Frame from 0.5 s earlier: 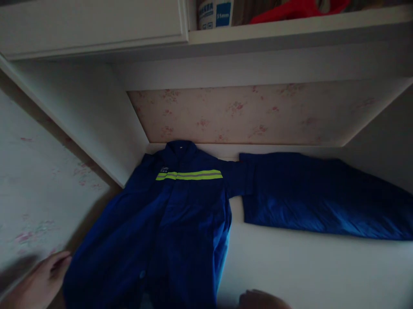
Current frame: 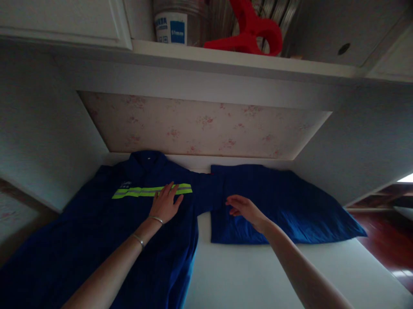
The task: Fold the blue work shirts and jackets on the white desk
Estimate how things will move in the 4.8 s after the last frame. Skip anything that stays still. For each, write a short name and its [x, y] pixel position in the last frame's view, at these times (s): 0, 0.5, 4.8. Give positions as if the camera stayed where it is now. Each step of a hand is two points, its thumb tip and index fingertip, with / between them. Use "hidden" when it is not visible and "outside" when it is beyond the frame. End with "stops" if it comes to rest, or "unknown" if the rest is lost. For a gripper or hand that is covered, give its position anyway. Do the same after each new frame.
royal blue work shirt with reflective stripe and orange sleeve mark: [281, 204] [277, 208] [102, 291]
right hand: [229, 201]/[226, 202] [227, 174]/[227, 170] [206, 249]/[207, 218]

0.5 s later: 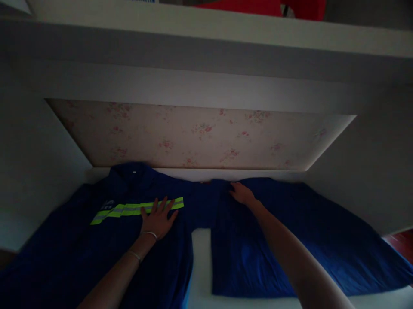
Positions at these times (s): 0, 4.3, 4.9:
royal blue work shirt with reflective stripe and orange sleeve mark: [297, 240] outside outside
right hand: [230, 192]/[230, 185] outside/[205, 268] unknown

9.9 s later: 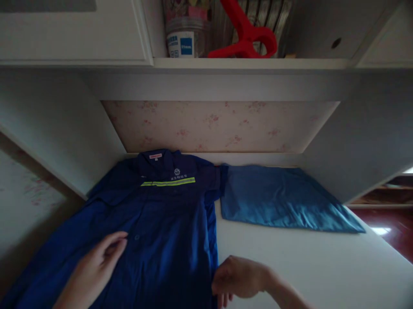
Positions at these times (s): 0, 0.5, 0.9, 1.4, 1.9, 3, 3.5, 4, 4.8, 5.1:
light blue short-sleeved work shirt with HJPC lettering: [284, 199] [284, 199] [287, 200] [282, 197] [288, 210] [305, 255] [221, 235] [170, 222] [145, 257] [146, 250]
left hand: [122, 244]/[122, 239] [198, 219]/[200, 220] [194, 216]/[196, 218] [199, 217]/[201, 218] [257, 232]/[271, 220] [251, 224]/[252, 217] unknown
right hand: [213, 293]/[220, 305] [248, 179]/[248, 177] [236, 169]/[238, 167] [253, 175]/[249, 173] [290, 258]/[281, 263] unknown

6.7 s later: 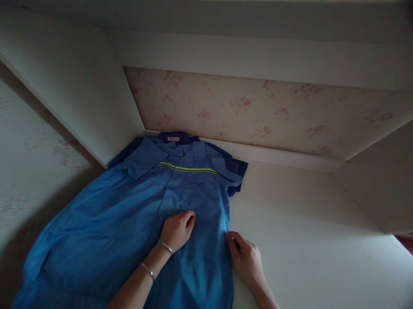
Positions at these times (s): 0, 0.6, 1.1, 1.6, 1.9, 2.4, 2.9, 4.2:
light blue short-sleeved work shirt with HJPC lettering: [155, 223] [157, 225] [179, 231] [244, 248] [244, 248] [244, 248] [237, 242] [236, 224]
left hand: [193, 218]/[196, 219] [230, 304]/[224, 286] unknown
right hand: [227, 237]/[224, 239] [236, 177]/[236, 183] [273, 171]/[270, 174] [330, 209]/[336, 203] [273, 234]/[268, 219] [276, 244]/[273, 228] [276, 244]/[274, 228] [261, 150]/[261, 153]

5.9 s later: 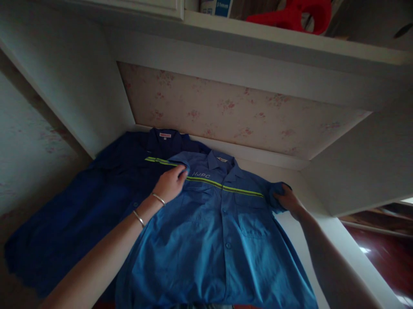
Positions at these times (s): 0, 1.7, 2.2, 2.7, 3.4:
light blue short-sleeved work shirt with HJPC lettering: [219, 232] [216, 242] [224, 245] [238, 250] [239, 211]
right hand: [274, 193]/[273, 187] outside unknown

